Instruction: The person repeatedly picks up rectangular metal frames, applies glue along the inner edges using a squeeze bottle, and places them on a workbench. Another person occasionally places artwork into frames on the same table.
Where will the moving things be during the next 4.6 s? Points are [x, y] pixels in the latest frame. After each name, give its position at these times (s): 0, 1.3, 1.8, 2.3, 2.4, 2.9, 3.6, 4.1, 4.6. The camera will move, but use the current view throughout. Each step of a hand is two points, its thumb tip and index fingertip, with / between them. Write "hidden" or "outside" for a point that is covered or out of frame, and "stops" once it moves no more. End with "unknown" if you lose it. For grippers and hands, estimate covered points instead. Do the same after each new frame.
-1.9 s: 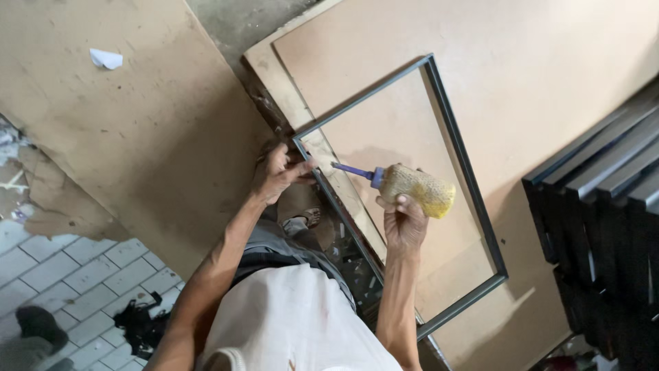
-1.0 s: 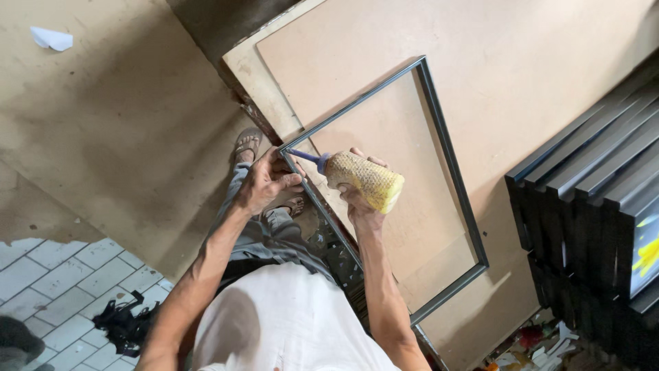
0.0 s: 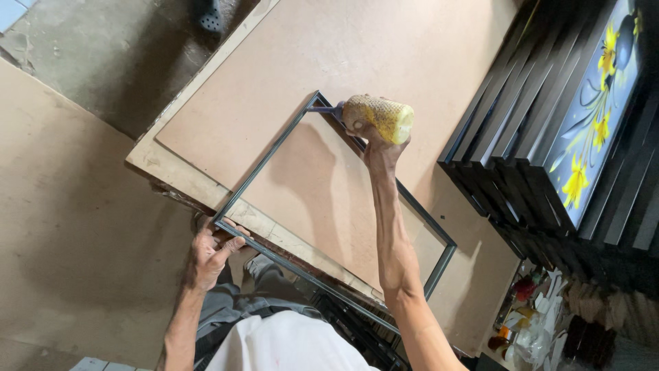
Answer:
yellow glue squeeze bottle with purple nozzle: [376, 117] [454, 267] [410, 351] [418, 325] [407, 303] [225, 190] [392, 273] [440, 298] [406, 284]
black rectangular frame: [340, 216] [294, 198] [295, 208] [295, 217] [294, 211] [326, 214] [315, 197] [282, 157] [254, 23]
left hand: [242, 239]/[235, 229] [173, 219]/[165, 206] unknown
right hand: [363, 123]/[381, 99] [442, 255]/[466, 253] [400, 348]/[415, 333] [405, 334]/[413, 312] [393, 314]/[401, 294] [240, 206]/[249, 171] [384, 280]/[391, 260] [438, 303]/[437, 291] [419, 297]/[408, 273]

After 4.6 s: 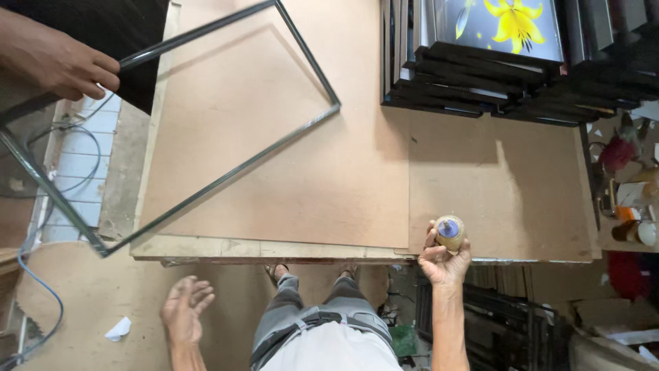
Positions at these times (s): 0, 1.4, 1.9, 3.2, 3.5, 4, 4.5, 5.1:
yellow glue squeeze bottle with purple nozzle: [449, 232] outside outside [494, 275] [472, 255] [408, 224] [316, 224] [289, 243]
black rectangular frame: hidden hidden [492, 336] [369, 214] [367, 214] [350, 216] [325, 223] [319, 227]
left hand: [187, 280]/[194, 277] [527, 329]/[527, 318] [492, 318]/[484, 308] [275, 274]/[283, 278] [262, 279]/[273, 276] [234, 283]/[243, 278] [258, 288]/[236, 267] [257, 290]/[240, 269]
right hand: [467, 236]/[446, 220] outside outside [510, 289]/[485, 257] [478, 267]/[469, 244] [400, 233]/[401, 222] [313, 241]/[308, 209] [290, 263]/[282, 229]

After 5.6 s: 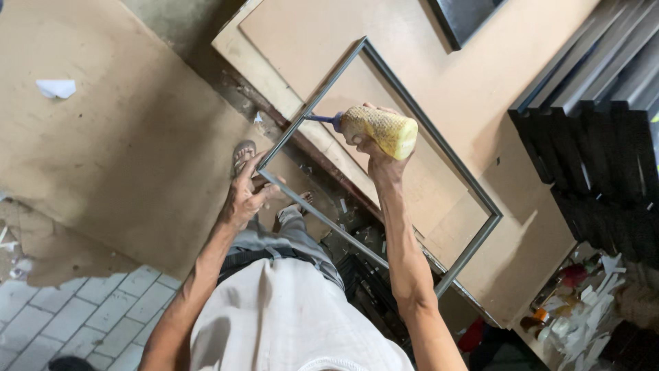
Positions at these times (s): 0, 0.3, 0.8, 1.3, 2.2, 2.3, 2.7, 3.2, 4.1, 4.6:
yellow glue squeeze bottle with purple nozzle: [377, 130] [411, 92] [400, 100] [464, 196] [458, 275] [450, 295] [448, 328] [384, 222] [407, 256] [461, 282]
black rectangular frame: [381, 177] [384, 181] [386, 182] [371, 182] [343, 163] [345, 164] [352, 167] [368, 175] [359, 169] [305, 112]
left hand: [278, 188]/[266, 154] [277, 189]/[267, 155] [274, 188]/[272, 172] [247, 179]/[247, 166] [219, 160]/[215, 159] [220, 162]/[218, 160] [220, 167]/[215, 159] [248, 178]/[244, 164] [237, 169]/[231, 155] [146, 142]/[141, 132]
right hand: [359, 140]/[381, 111] [394, 98]/[410, 75] [380, 101]/[411, 72] [445, 188]/[478, 180] [448, 269]/[474, 261] [443, 290]/[466, 282] [440, 322]/[457, 312] [369, 238]/[379, 211] [392, 260]/[406, 242] [456, 285]/[455, 284]

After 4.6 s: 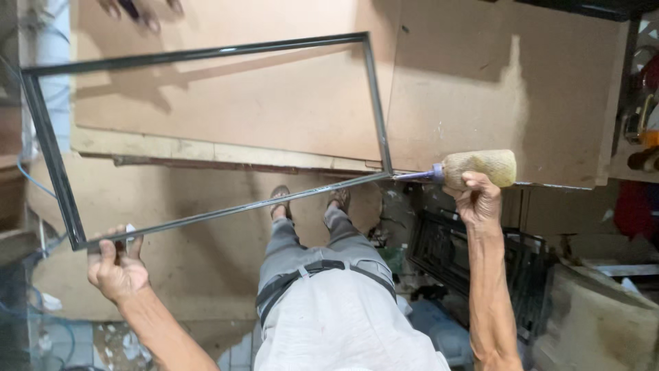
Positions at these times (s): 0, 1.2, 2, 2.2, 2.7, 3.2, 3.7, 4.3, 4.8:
yellow glue squeeze bottle with purple nozzle: [476, 169] outside outside outside [512, 331] [521, 221] [379, 131] [239, 137] [216, 156]
black rectangular frame: hidden hidden hidden [445, 282] [415, 235] [314, 110] [288, 100] [239, 111] [233, 120]
left hand: [102, 236]/[98, 231] [461, 265]/[476, 256] [480, 259]/[486, 261] [436, 268]/[438, 260] [358, 209]/[358, 198] [212, 177]/[212, 177] [199, 184]/[182, 169] [198, 194]/[176, 177] [193, 200]/[172, 180]
right hand: [471, 176]/[471, 176] outside outside outside [528, 350]/[511, 309] [537, 240]/[513, 197] [369, 142]/[372, 131] [233, 150]/[236, 122] [217, 178]/[207, 138]

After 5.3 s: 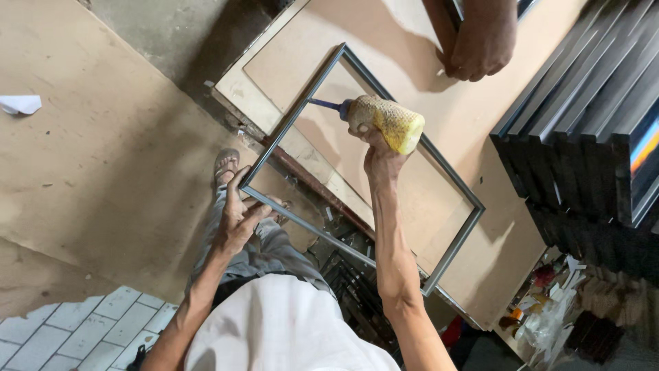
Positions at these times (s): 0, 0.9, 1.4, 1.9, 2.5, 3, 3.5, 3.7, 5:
yellow glue squeeze bottle with purple nozzle: [384, 123] [435, 175] [493, 239] [447, 264] [427, 285] [420, 303] [439, 286] [415, 254] [429, 273]
black rectangular frame: [362, 177] [375, 182] [360, 176] [358, 171] [359, 169] [357, 175] [349, 176] [356, 182] [368, 173]
left hand: [267, 206]/[248, 170] [263, 205]/[251, 177] [234, 182]/[226, 171] [226, 177]/[214, 166] [225, 175]/[215, 163] [216, 174]/[216, 173] [227, 174]/[212, 161] [244, 177]/[233, 164] [250, 157]/[236, 133]
right hand: [367, 130]/[383, 105] [415, 170]/[449, 159] [477, 226]/[506, 230] [435, 260]/[460, 248] [414, 281]/[436, 269] [411, 301]/[427, 287] [425, 292]/[436, 278] [401, 263]/[409, 243] [422, 275]/[427, 267]

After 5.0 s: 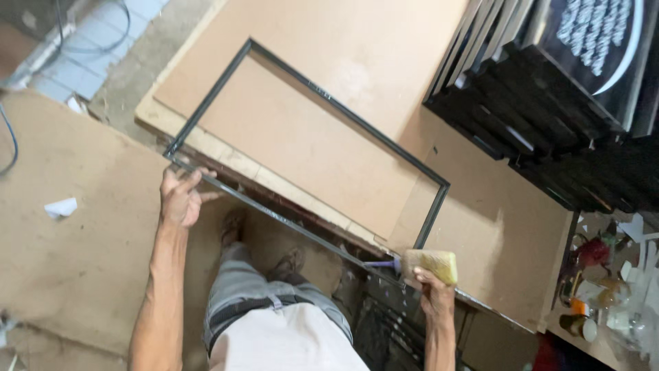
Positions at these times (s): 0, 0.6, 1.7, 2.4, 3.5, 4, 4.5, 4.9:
yellow glue squeeze bottle with purple nozzle: [428, 268] [410, 235] outside outside outside outside [446, 347] [468, 292]
black rectangular frame: [309, 165] [276, 168] [301, 76] stops
black rectangular frame: hidden hidden hidden hidden hidden [365, 308] [364, 213] [343, 231]
left hand: [198, 174]/[186, 159] [145, 128]/[153, 142] [345, 264]/[347, 259] outside unknown
right hand: [421, 272]/[424, 262] [403, 237]/[407, 234] outside outside outside outside [448, 367]/[442, 331] [473, 304]/[462, 278]

